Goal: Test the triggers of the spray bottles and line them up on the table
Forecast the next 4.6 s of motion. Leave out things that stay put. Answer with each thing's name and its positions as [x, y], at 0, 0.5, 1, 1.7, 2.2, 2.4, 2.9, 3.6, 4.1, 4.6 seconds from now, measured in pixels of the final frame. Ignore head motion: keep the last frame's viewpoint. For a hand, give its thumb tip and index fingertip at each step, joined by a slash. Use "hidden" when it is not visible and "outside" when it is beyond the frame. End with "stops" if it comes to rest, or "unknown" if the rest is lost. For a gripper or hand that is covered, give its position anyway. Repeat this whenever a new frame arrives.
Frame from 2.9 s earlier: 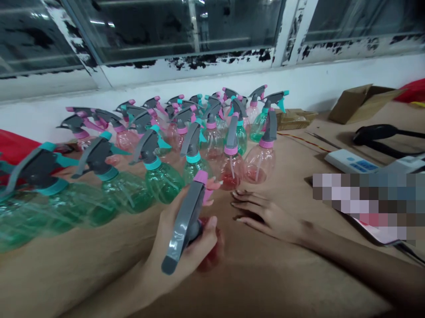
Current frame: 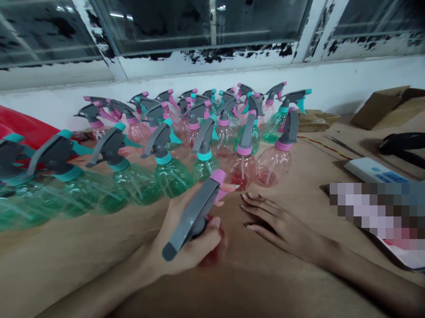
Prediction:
pink spray bottle with grey trigger head: [206, 226] [202, 221] [202, 220] [200, 218] [201, 218] [200, 217] [201, 217] [200, 218] [200, 218] [197, 219]
left hand: [215, 221]/[224, 207] [215, 207]/[221, 201] unknown

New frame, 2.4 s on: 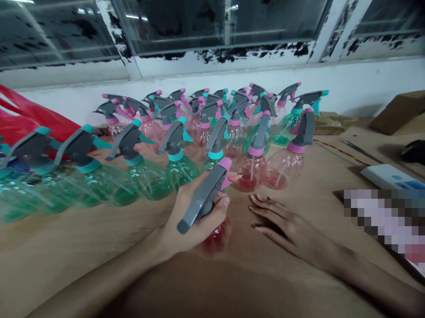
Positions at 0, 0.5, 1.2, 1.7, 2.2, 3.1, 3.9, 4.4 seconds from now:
left hand: [224, 199]/[229, 196] [224, 198]/[230, 195] [224, 199]/[229, 197] [223, 201]/[228, 202] [221, 201]/[232, 187] [222, 201]/[229, 201] [223, 201]/[231, 194] [223, 201]/[230, 199]

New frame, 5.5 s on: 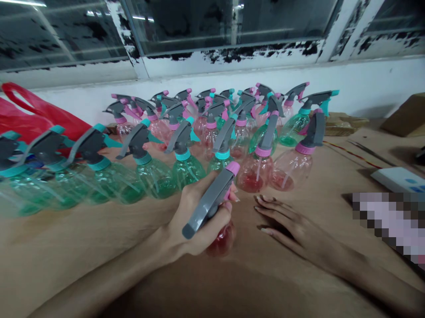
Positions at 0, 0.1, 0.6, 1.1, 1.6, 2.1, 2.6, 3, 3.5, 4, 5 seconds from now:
left hand: [226, 206]/[237, 202] [227, 205]/[238, 199] [231, 201]/[235, 196] [230, 202]/[236, 199] [230, 202]/[235, 198] [231, 201]/[236, 199] [227, 202]/[237, 198] [231, 200]/[236, 189] [230, 200]/[233, 200] [231, 200]/[233, 197] [231, 202]/[234, 202]

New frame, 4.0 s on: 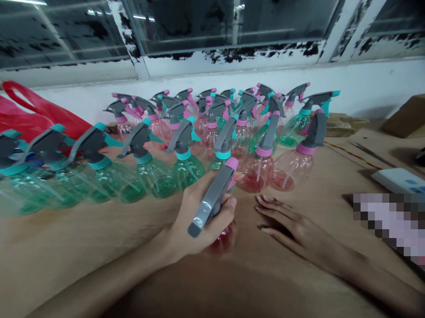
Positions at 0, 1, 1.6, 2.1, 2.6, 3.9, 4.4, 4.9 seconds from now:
pink spray bottle with grey trigger head: [218, 214] [218, 217] [227, 218] [323, 225] [359, 185] [334, 166] stops
left hand: [232, 200]/[233, 197] [232, 201]/[235, 201] [244, 199]/[245, 180] [375, 223]/[339, 183] [326, 240]/[322, 199] [170, 235]/[175, 226] outside unknown
right hand: [268, 231]/[257, 209] [268, 232]/[256, 209] [267, 253]/[255, 211] [296, 260]/[299, 212] [348, 197]/[351, 181] [296, 233]/[295, 202] [103, 305]/[95, 286] [104, 308]/[99, 272]

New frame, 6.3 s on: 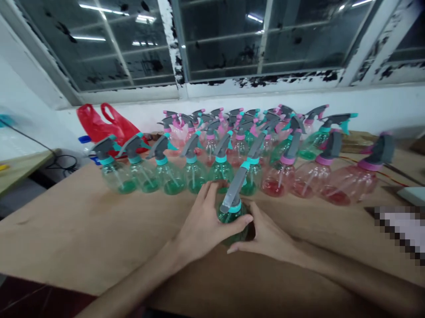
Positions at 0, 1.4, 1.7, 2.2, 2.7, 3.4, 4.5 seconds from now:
green spray bottle with teal collar: [233, 217] [239, 202] [237, 202] [238, 201] [238, 200] [238, 200] [235, 198]
left hand: [248, 218]/[233, 189] [254, 187]/[258, 184] [258, 188]/[252, 186] [253, 189]/[253, 176] [253, 188]/[255, 175] [252, 187]/[255, 175] [248, 184]/[249, 175]
right hand: [232, 251]/[234, 201] [261, 244]/[249, 209] [262, 249]/[250, 208] [261, 243]/[250, 208] unknown

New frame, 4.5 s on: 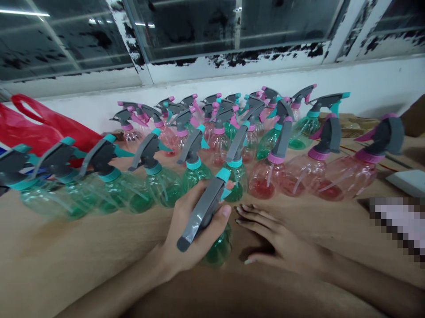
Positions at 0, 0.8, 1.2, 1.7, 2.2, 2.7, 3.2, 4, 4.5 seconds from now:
left hand: [227, 206]/[229, 190] [227, 208]/[230, 191] [227, 207]/[232, 190] [226, 208]/[231, 191] [227, 208]/[232, 192] [228, 204]/[230, 210] [227, 207]/[232, 191] stops

